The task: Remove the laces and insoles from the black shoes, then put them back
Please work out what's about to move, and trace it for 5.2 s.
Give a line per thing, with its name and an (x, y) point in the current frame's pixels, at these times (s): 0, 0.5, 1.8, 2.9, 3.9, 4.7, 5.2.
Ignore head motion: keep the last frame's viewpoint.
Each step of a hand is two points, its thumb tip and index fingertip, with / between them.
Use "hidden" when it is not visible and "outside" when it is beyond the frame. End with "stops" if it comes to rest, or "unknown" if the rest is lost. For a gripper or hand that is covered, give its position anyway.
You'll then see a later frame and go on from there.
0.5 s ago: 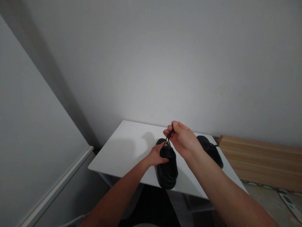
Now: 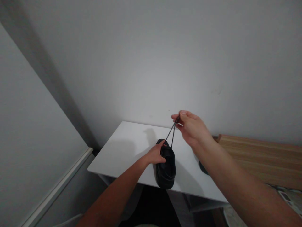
black shoelace: (173, 134) (166, 131) (165, 151) (167, 149) (162, 153) (164, 141) (183, 145)
left hand: (166, 162)/(167, 141) (170, 152)/(163, 138) (149, 149)/(148, 147) (160, 153)/(163, 154) (160, 159)/(160, 148) unknown
right hand: (179, 112)/(178, 114) (162, 112)/(162, 114) (176, 155)/(173, 157) (176, 154)/(173, 155) (165, 154)/(164, 157) (166, 133)/(167, 135) (195, 133)/(198, 133)

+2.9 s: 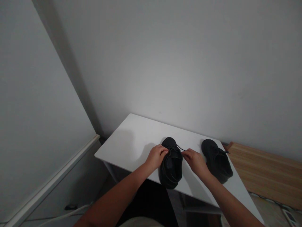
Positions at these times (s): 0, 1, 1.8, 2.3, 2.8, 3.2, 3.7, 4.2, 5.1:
black shoelace: (175, 149) (169, 151) (174, 140) (191, 147) (183, 141) (181, 149) (179, 145) (178, 152) (179, 153)
left hand: (168, 151)/(171, 153) (167, 158)/(168, 146) unknown
right hand: (184, 155)/(180, 156) (172, 153)/(171, 156) (179, 132)/(179, 134) (210, 137)/(214, 138) (200, 136)/(201, 138) (186, 146)/(183, 146) (186, 144)/(180, 143) (185, 153)/(184, 155) (183, 156)/(186, 159)

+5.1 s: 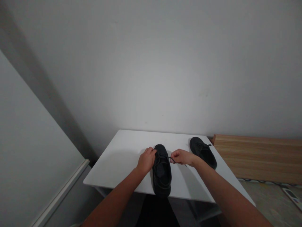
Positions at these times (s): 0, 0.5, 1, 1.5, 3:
black shoe: (162, 171) (162, 171) (162, 171) (162, 171) (187, 155)
black shoelace: (166, 157) (163, 154) (164, 154) (163, 157) (187, 147)
left hand: (154, 155)/(158, 154) (164, 156)/(163, 159) (162, 156)/(161, 157) (157, 157)/(156, 160) (152, 173)/(152, 170)
right hand: (169, 159)/(172, 162) (163, 153)/(163, 154) (165, 155)/(164, 155) (168, 154)/(168, 156) (193, 169)/(193, 165)

